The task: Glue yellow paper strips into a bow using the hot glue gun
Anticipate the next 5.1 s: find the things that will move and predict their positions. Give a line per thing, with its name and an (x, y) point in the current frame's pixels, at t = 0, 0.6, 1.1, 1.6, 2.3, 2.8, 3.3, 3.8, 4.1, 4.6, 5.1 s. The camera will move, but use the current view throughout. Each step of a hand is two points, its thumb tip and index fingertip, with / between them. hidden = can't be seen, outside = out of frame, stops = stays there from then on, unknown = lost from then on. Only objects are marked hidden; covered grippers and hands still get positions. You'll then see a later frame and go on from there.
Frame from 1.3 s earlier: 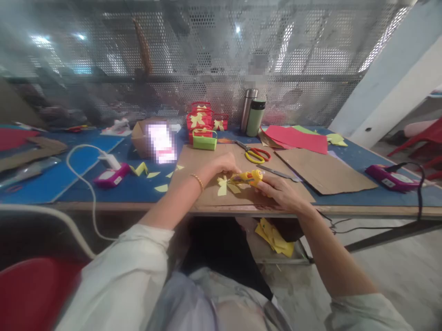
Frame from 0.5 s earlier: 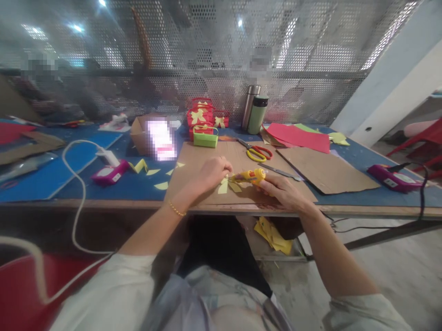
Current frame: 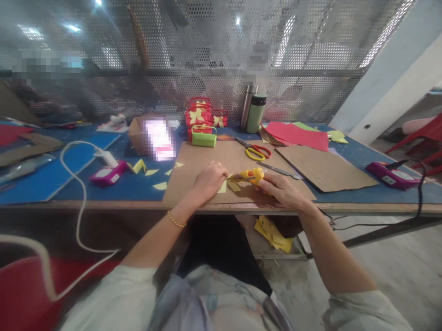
yellow paper bow: (225, 181) (227, 181) (227, 180) (226, 181) (226, 181) (227, 180) (225, 181) (229, 183) (235, 183) (226, 181) (226, 182)
left hand: (224, 176)/(228, 180) (223, 177)/(227, 181) (223, 177)/(227, 181) (222, 180)/(222, 183) (222, 181)/(222, 183) (222, 181)/(222, 182) (211, 182)/(220, 177) (222, 183)/(229, 180) (236, 185)/(237, 186) (224, 186)/(224, 191) (224, 187)/(224, 191)

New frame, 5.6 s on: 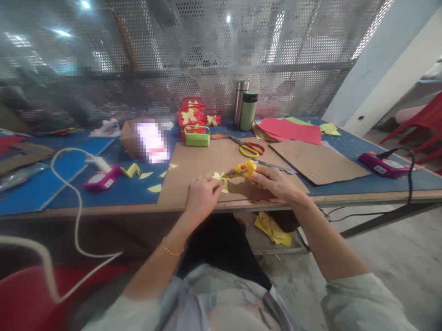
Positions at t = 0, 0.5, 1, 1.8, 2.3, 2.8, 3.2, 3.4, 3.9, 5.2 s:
left hand: (219, 186)/(220, 191) (219, 186)/(219, 191) (219, 186)/(220, 191) (219, 185)/(219, 190) (219, 176)/(222, 179) (219, 172)/(221, 178) (217, 175)/(222, 178) (219, 175)/(223, 179) (219, 176)/(223, 178) (214, 179)/(218, 178)

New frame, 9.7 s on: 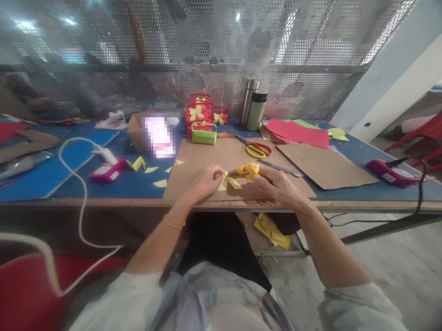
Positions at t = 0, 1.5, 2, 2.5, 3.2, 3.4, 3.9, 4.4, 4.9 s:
yellow hot glue gun: (249, 170) (251, 171) (251, 172) (253, 172) (253, 172) (254, 172) (255, 172) (256, 174) (264, 174)
right hand: (251, 175)/(253, 184) (254, 175)/(254, 185) (254, 177)/(254, 187) (254, 177)/(252, 185) (255, 178)/(261, 189) (255, 178)/(262, 189) (255, 178)/(260, 189) (258, 180)/(261, 190) (267, 179)/(280, 193)

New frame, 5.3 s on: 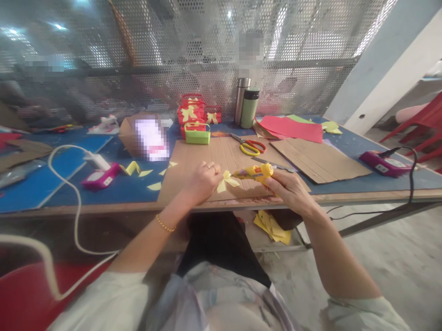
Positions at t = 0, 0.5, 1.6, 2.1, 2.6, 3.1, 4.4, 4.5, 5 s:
yellow hot glue gun: (260, 172) (259, 171) (260, 170) (260, 170) (250, 172) stops
right hand: (262, 178)/(273, 192) (263, 176)/(264, 191) (263, 176)/(261, 190) (264, 176)/(260, 190) (252, 176)/(256, 190) (250, 177)/(255, 190) (252, 180)/(261, 192) stops

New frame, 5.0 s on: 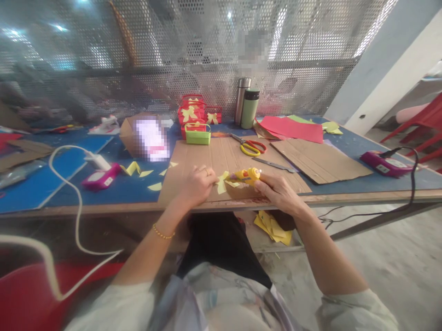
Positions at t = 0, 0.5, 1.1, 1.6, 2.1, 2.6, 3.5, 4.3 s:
yellow hot glue gun: (249, 176) (249, 175) (247, 176) (247, 176) (248, 175) (264, 167) (287, 166) (272, 108)
yellow paper bow: (223, 181) (223, 181) (223, 181) (223, 181) (222, 181) (223, 180) (221, 178) (213, 156)
left hand: (212, 180)/(218, 185) (213, 180)/(217, 185) (212, 180)/(218, 184) (213, 180)/(219, 183) (211, 179)/(218, 182) (209, 174)/(213, 174) (211, 176)/(217, 177) (203, 151)/(208, 153)
right hand: (253, 180)/(263, 192) (252, 181)/(263, 192) (250, 181)/(257, 193) (249, 181)/(256, 193) (250, 181)/(256, 192) (270, 173)/(268, 188) (292, 173)/(281, 183) (273, 113)/(269, 132)

